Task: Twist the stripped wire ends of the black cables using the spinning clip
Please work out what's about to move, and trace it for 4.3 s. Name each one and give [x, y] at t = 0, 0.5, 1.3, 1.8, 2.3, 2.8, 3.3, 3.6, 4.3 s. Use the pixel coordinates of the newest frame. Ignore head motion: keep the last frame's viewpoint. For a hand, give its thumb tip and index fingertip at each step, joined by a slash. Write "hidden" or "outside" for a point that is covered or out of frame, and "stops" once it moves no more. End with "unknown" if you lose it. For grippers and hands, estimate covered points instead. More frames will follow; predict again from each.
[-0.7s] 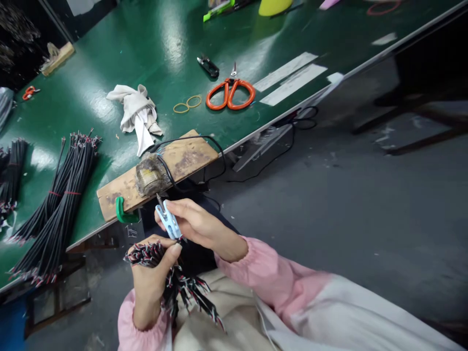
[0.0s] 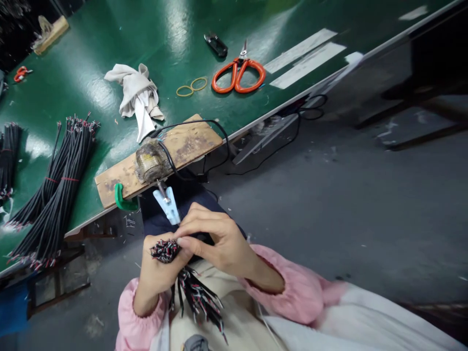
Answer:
bundle of black cables with stripped ends: [178, 267] [170, 263] [171, 262] [168, 262] [166, 257] [166, 263] [170, 269] [169, 266] [167, 266]
left hand: [193, 241]/[186, 256] [174, 236]/[175, 251] [183, 232]/[180, 243] [179, 234]/[177, 242] [174, 231]/[169, 234] [176, 238]/[172, 240] [184, 243]/[185, 246] [175, 238]/[174, 242] [175, 241]/[171, 243]
right hand: [176, 238]/[174, 243] [186, 227]/[185, 241] [186, 232]/[172, 236] [178, 231]/[173, 237] [179, 240]/[174, 240] [179, 225]/[175, 229] [180, 237]/[176, 238] [181, 237]/[177, 244] [175, 232]/[168, 236]

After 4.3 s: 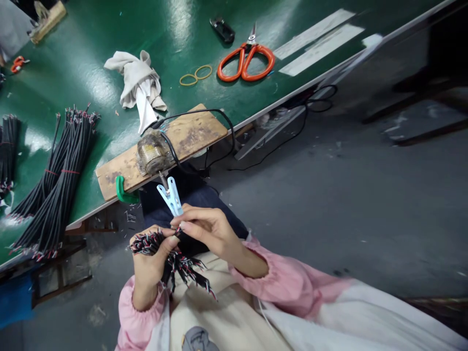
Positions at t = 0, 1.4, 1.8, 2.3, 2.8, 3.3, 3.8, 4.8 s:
left hand: [176, 234]/[173, 235] [178, 228]/[171, 218] [173, 225]/[172, 229] [183, 229]/[179, 231] [178, 226]/[178, 231] [185, 231]/[187, 237] [186, 232]/[187, 241] [175, 220]/[177, 230]
right hand: [177, 224]/[170, 228] [172, 225]/[171, 224] [174, 221]/[178, 228] [174, 217]/[178, 221] [181, 219]/[186, 227] [181, 216]/[188, 221] [189, 217]/[185, 231] [179, 171]/[170, 202]

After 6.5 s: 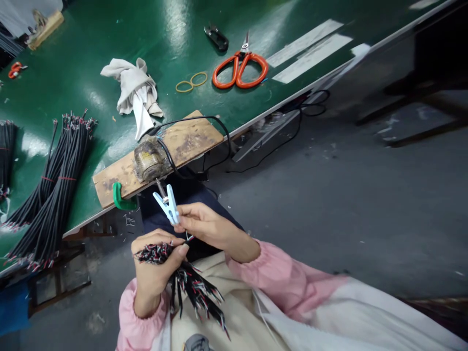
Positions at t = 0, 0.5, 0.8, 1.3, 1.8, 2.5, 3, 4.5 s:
left hand: [186, 241]/[188, 247] [175, 229]/[175, 231] [175, 231]/[175, 235] [186, 238]/[183, 250] [174, 235]/[175, 244] [179, 233]/[175, 240] [176, 236]/[173, 240] [173, 234]/[171, 236]
right hand: [177, 220]/[177, 228] [169, 185]/[159, 212] [175, 182]/[167, 213] [175, 232]/[180, 242] [180, 229]/[173, 236] [175, 226]/[173, 235] [181, 228]/[179, 239] [170, 230]/[174, 231]

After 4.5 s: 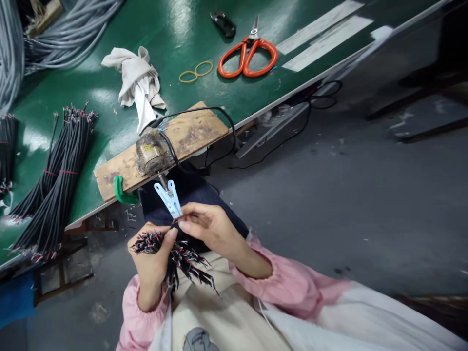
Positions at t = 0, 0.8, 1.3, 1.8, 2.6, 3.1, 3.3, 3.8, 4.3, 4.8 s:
bundle of black cables with stripped ends: [171, 254] [174, 257] [166, 261] [170, 251] [171, 262] [171, 263] [170, 262] [172, 265] [170, 258] [175, 258]
left hand: [173, 228]/[171, 230] [181, 232]/[181, 237] [173, 229]/[172, 234] [175, 223]/[175, 224] [181, 234]/[184, 243] [181, 233]/[183, 242] [178, 233]/[180, 241] [187, 235]/[182, 246] [175, 230]/[175, 244] [183, 230]/[180, 233]
right hand: [171, 224]/[174, 225] [180, 222]/[185, 232] [157, 183]/[170, 204] [164, 171]/[161, 204] [185, 227]/[176, 237] [184, 227]/[176, 231] [179, 228]/[177, 227] [173, 228]/[171, 232] [179, 217]/[178, 227] [174, 222]/[175, 233]

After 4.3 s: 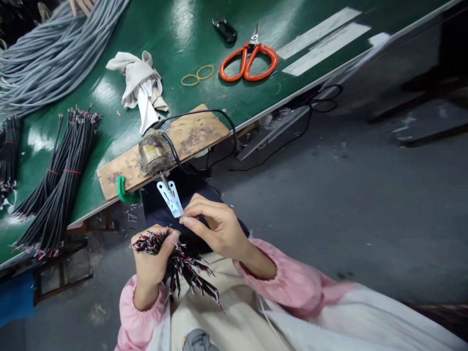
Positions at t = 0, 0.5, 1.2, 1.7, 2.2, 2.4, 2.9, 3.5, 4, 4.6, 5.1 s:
bundle of black cables with stripped ends: [171, 257] [176, 257] [172, 257] [171, 258] [173, 248] [172, 253] [182, 263] [177, 264] [172, 258] [175, 263] [183, 264]
left hand: [176, 230]/[176, 243] [184, 230]/[182, 232] [178, 227]/[180, 237] [182, 230]/[178, 235] [179, 221]/[179, 224] [178, 225]/[180, 228] [191, 236]/[185, 239] [187, 236]/[190, 245] [177, 223]/[183, 230] [183, 229]/[187, 243] [194, 234]/[185, 239]
right hand: [181, 217]/[179, 227] [175, 222]/[176, 232] [175, 225]/[175, 225] [165, 186]/[170, 201] [173, 177]/[162, 205] [183, 188]/[174, 204] [178, 224]/[179, 235] [186, 226]/[184, 235] [167, 179]/[160, 204] [184, 196]/[174, 207] [174, 228]/[172, 236]

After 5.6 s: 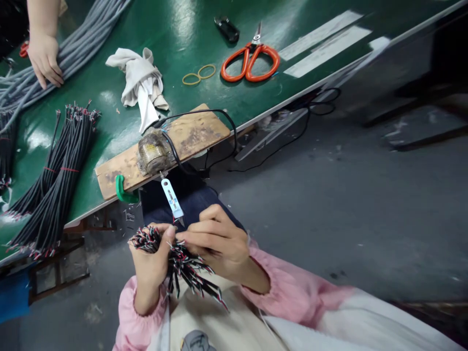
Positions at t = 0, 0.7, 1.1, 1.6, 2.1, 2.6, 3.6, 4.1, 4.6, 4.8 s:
bundle of black cables with stripped ends: [171, 255] [173, 258] [174, 257] [169, 256] [166, 250] [169, 251] [170, 261] [170, 277] [172, 275] [175, 275]
left hand: [172, 226]/[174, 232] [176, 230]/[178, 235] [176, 228]/[179, 230] [181, 231]/[177, 238] [177, 224]/[169, 226] [180, 223]/[174, 227] [183, 231]/[178, 241] [183, 243]/[181, 244] [180, 243]/[175, 241] [185, 242]/[186, 237]
right hand: [182, 237]/[171, 240] [178, 221]/[180, 233] [174, 218]/[177, 229] [179, 220]/[178, 229] [166, 175]/[160, 205] [178, 177]/[169, 202] [181, 228]/[180, 234] [168, 231]/[177, 240] [181, 235]/[180, 238] [182, 229]/[182, 238]

